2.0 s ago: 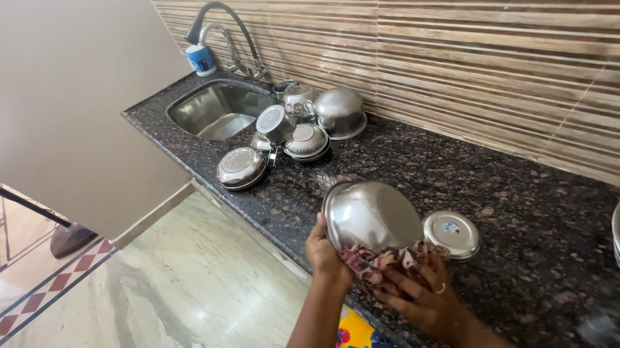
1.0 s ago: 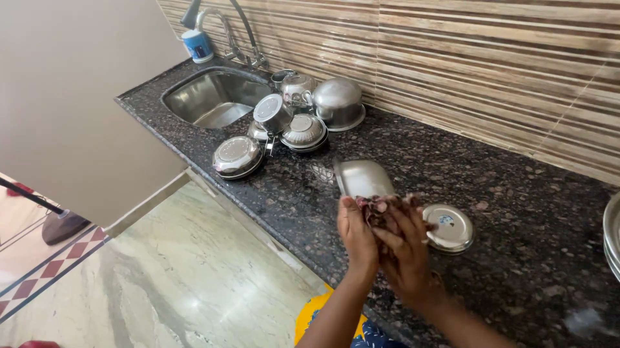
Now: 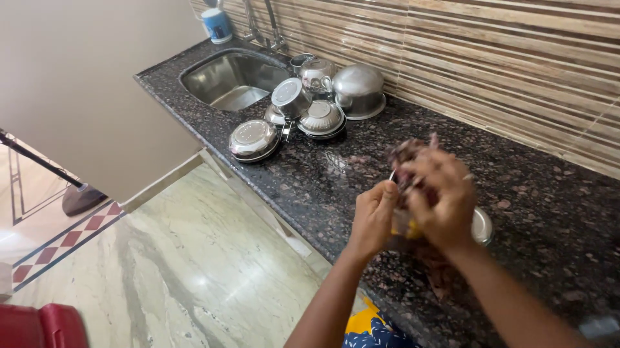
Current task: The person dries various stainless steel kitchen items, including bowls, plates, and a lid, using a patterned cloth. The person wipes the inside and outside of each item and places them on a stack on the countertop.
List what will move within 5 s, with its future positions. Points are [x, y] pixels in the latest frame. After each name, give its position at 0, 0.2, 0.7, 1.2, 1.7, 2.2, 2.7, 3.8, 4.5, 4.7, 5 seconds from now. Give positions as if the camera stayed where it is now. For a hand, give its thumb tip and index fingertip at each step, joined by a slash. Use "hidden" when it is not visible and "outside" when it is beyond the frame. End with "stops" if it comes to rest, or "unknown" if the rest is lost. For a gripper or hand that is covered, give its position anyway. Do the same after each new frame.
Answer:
large steel bowl: [403, 220] [411, 199] [374, 172] [408, 166] [380, 142] [305, 155] [364, 173] [420, 191] [418, 204] [421, 192] [430, 192]
maroon patterned cloth: [417, 184] [457, 177] [403, 187] [467, 164] [424, 205] [455, 207] [414, 237] [390, 228] [444, 183] [439, 211] [393, 227]
left hand: [392, 184]/[393, 207] [360, 185]/[370, 206] [329, 178]/[344, 179] [356, 150]/[364, 175] [378, 133]/[366, 133] [255, 145]/[266, 144] [300, 181]/[310, 177] [385, 178]/[383, 158] [379, 175]/[388, 169] [376, 170]/[378, 155] [391, 177]/[387, 158]
right hand: [414, 186]/[408, 165] [461, 155]/[453, 139] [395, 217]/[401, 192] [479, 151]/[474, 129] [418, 215]/[435, 188] [455, 205]/[474, 180] [447, 182]/[405, 178] [404, 255]/[398, 228] [418, 201]/[402, 176] [406, 215]/[416, 180] [396, 234]/[398, 202]

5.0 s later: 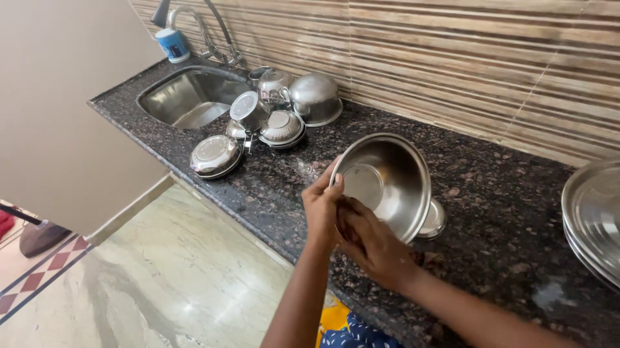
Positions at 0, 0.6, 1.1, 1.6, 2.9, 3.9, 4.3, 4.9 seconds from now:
large steel bowl: [381, 188] [398, 176] [393, 168] [408, 178] [379, 196] [373, 192] [362, 191] [360, 193]
maroon patterned cloth: [347, 224] [363, 204] [359, 219] [373, 223] [395, 179] [384, 224] [456, 279] [484, 255]
left hand: [344, 177]/[339, 159] [359, 189]/[357, 173] [355, 180]/[352, 156] [374, 186]/[366, 153] [338, 194]/[348, 178] [321, 193]/[333, 178] [318, 194]/[323, 179] [314, 199]/[321, 191]
right hand: [350, 230]/[349, 200] [365, 227]/[372, 195] [352, 222]/[362, 186] [363, 219]/[380, 188] [383, 201]/[361, 179] [376, 245]/[358, 218] [469, 221]/[469, 215] [547, 231]/[538, 241]

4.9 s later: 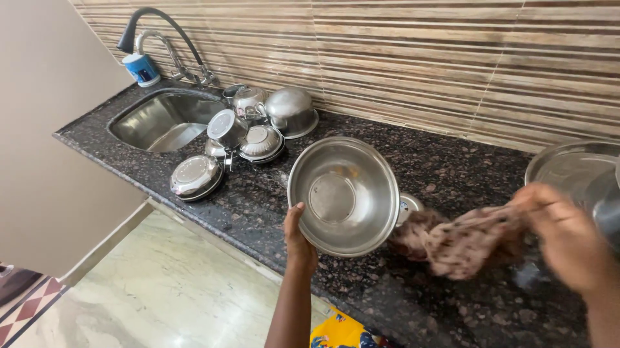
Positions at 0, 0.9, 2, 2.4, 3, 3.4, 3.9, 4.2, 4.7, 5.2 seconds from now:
large steel bowl: [343, 196] [382, 221] [370, 186] [355, 198] [374, 142] [356, 201] [362, 158] [363, 160] [367, 164] [360, 178]
maroon patterned cloth: [461, 240] [390, 226] [411, 202] [391, 215] [395, 204] [389, 213] [391, 203] [389, 210] [384, 198] [392, 217]
left hand: [298, 206]/[305, 198] [350, 233]/[342, 180] [331, 181]/[335, 149] [352, 173]/[359, 139] [330, 164]/[325, 139] [341, 178]/[358, 144] [310, 176]/[317, 137] [312, 171]/[321, 142] [328, 176]/[341, 153] [318, 192]/[320, 152]
right hand: [514, 212]/[509, 222] [352, 181]/[345, 178] [419, 144]/[421, 142] [362, 156]/[364, 152] [424, 150]/[412, 140] [374, 148]/[368, 147] [410, 159]/[403, 157] [409, 168]/[405, 161] [399, 136]/[396, 136] [416, 168]/[413, 160]

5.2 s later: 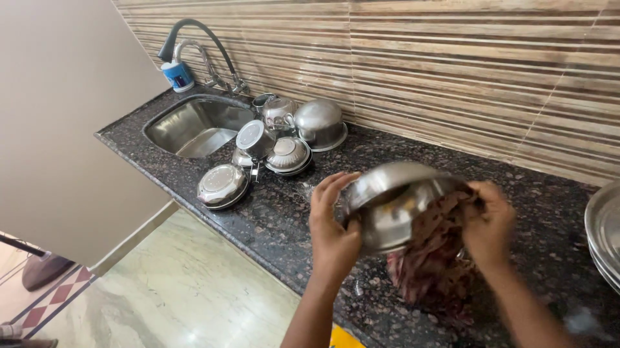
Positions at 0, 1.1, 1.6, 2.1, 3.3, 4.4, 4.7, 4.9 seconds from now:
large steel bowl: [399, 206] [370, 236] [385, 245] [393, 256] [509, 234] outside outside outside
maroon patterned cloth: [434, 253] [410, 242] [410, 257] [421, 278] outside outside stops
left hand: [353, 220]/[359, 177] [337, 245]/[330, 206] [341, 248]/[344, 209] [360, 249]/[374, 210] [459, 239]/[461, 191] outside outside [548, 329]/[564, 324]
right hand: [461, 198]/[458, 189] [432, 224]/[404, 194] [390, 279]/[353, 262] [389, 258]/[369, 255] outside unknown

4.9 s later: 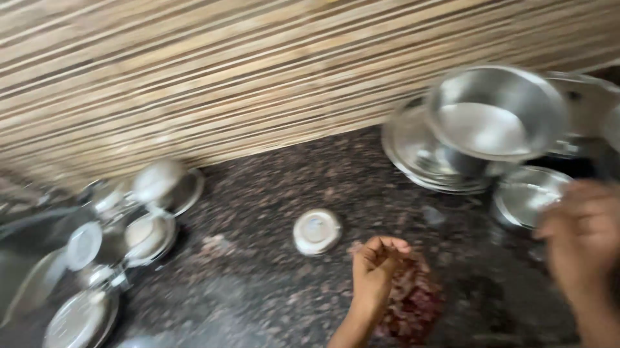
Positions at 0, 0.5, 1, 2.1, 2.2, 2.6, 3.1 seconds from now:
maroon patterned cloth: [409, 295] [350, 258] [319, 226] [213, 264] [220, 288] [281, 220] [263, 230]
small round steel lid: [317, 232] [314, 226] [314, 220] hidden hidden [299, 233] [297, 236]
left hand: [394, 258]/[399, 248] [319, 240]/[281, 226] [323, 232]/[299, 215] [283, 263]/[281, 248] [288, 267]/[284, 249] [306, 260]/[304, 245] [300, 251]/[301, 237]
right hand: [543, 227]/[539, 221] [369, 242]/[359, 228] [339, 209]/[338, 200] [273, 249]/[258, 243] [271, 261]/[258, 257] [294, 192]/[283, 185] [292, 199]/[284, 193]

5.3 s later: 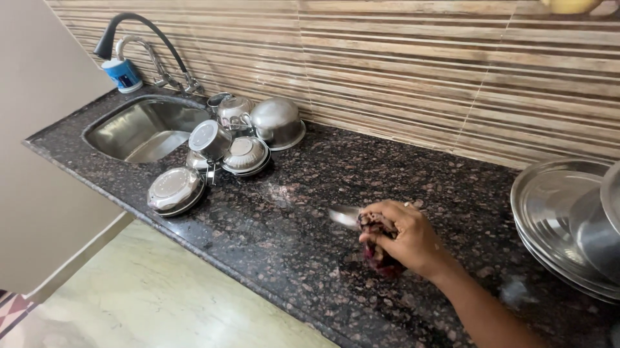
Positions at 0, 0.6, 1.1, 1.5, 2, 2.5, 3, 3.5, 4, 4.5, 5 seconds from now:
maroon patterned cloth: [379, 242] [378, 242] [368, 227] [396, 227] [353, 233] [344, 237] [354, 242] [355, 242] [350, 261] [350, 287] [343, 279]
small round steel lid: [347, 217] [359, 197] [356, 209] [359, 214] [348, 221] [350, 224] [341, 236] [343, 228] [338, 233] [334, 240] [334, 241]
left hand: outside/[165, 271] [334, 194]/[332, 182] [341, 204]/[342, 179] [351, 216]/[348, 197] [330, 214]/[340, 199] [322, 215]/[338, 202] [319, 210]/[335, 203] [327, 209]/[334, 201] [324, 210]/[337, 205] [311, 211]/[321, 206] [316, 212]/[330, 210]
right hand: [360, 238]/[363, 214] [371, 225]/[372, 213] [368, 212]/[381, 191] [365, 260]/[350, 236] [352, 258]/[362, 221] [350, 253]/[346, 216] [376, 254]/[348, 233] [359, 263]/[352, 227] [363, 260]/[347, 233] [363, 272]/[341, 263] [345, 265]/[311, 240]

